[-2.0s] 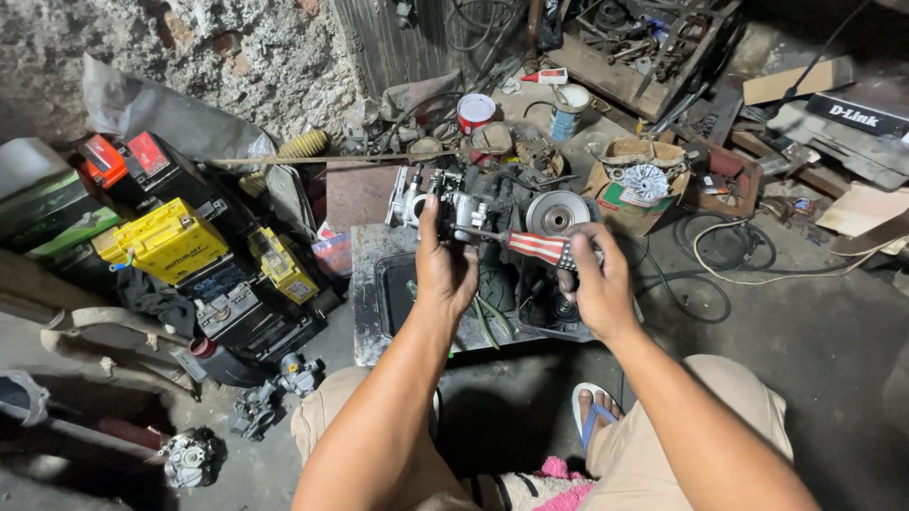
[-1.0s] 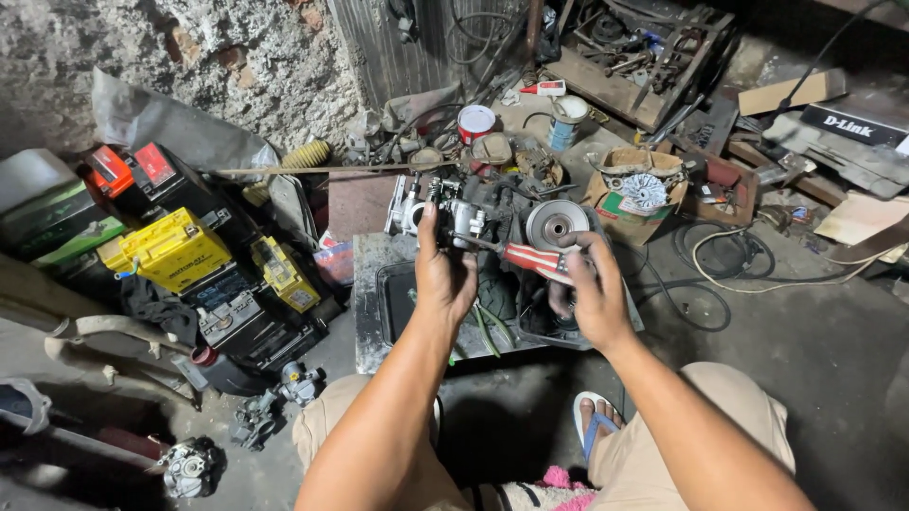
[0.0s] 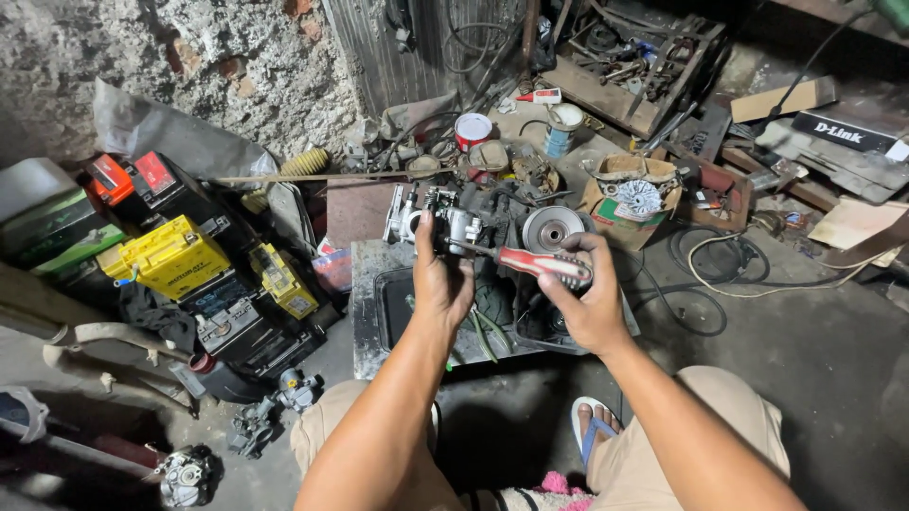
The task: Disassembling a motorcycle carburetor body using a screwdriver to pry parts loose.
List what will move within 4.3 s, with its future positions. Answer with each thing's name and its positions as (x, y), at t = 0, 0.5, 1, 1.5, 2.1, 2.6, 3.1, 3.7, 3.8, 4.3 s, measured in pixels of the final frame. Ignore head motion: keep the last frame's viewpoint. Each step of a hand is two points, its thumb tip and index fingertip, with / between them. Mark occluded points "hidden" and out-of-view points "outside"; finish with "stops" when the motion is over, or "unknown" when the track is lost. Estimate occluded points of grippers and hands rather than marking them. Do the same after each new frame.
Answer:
right hand: (539, 276)/(564, 245) (559, 264)/(565, 248) (565, 258)/(556, 250) (572, 253)/(554, 252) (577, 256)/(557, 252) (576, 257)/(555, 251) (568, 262)/(559, 246) (565, 259)/(556, 249) (545, 274)/(565, 241) (563, 261)/(561, 244)

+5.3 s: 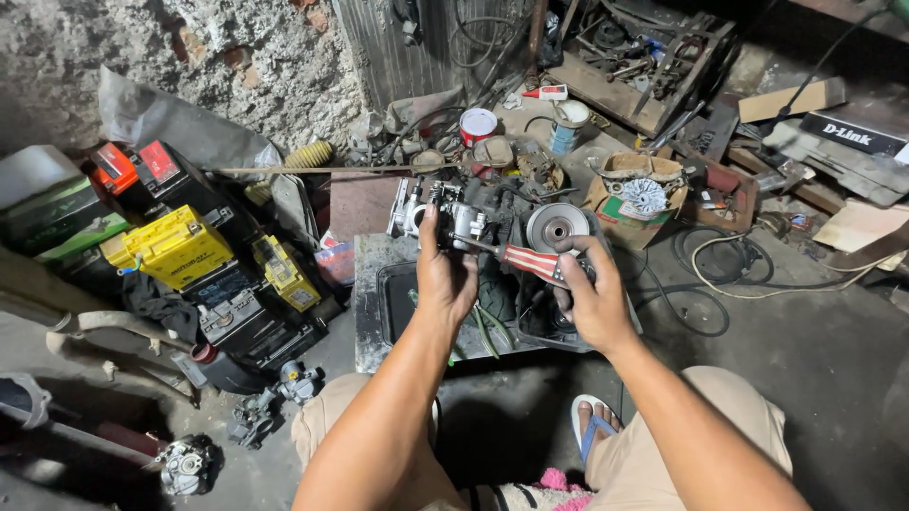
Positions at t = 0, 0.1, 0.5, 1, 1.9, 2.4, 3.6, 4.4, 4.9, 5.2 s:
right hand: (566, 258)/(558, 250) (545, 276)/(571, 239) (568, 259)/(560, 250) (566, 266)/(567, 244) (573, 253)/(564, 245) (578, 253)/(560, 251) (580, 253)/(564, 252) (581, 250)/(561, 248) (563, 263)/(559, 246) (575, 257)/(560, 247)

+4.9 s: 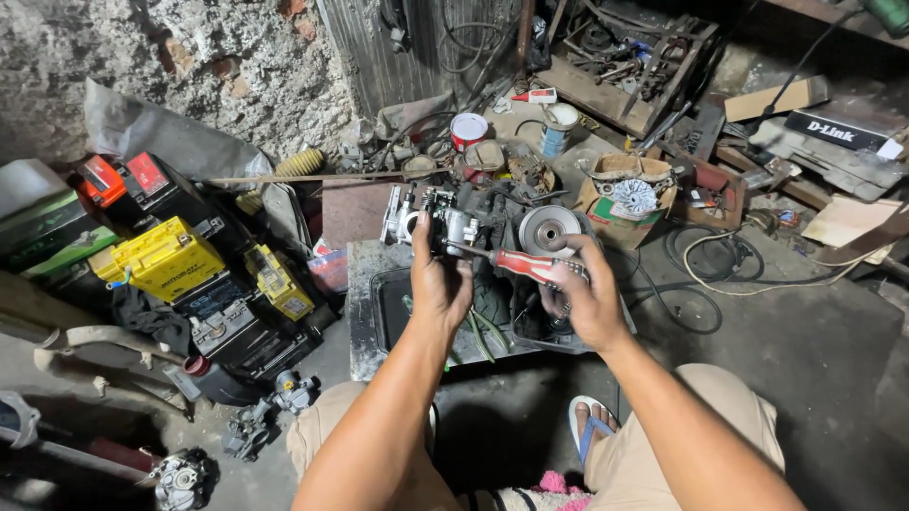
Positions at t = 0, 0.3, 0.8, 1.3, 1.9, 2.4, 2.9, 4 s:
screwdriver with stars-and-stripes handle: (523, 264) (522, 263) (522, 260) (522, 262) (521, 260) (521, 258) (523, 263) (541, 247)
right hand: (553, 265)/(549, 249) (565, 259)/(550, 249) (545, 268)/(550, 244) (540, 277)/(559, 240) (541, 272)/(553, 246) (538, 274)/(567, 234) (555, 264)/(557, 246) (580, 247)/(580, 238)

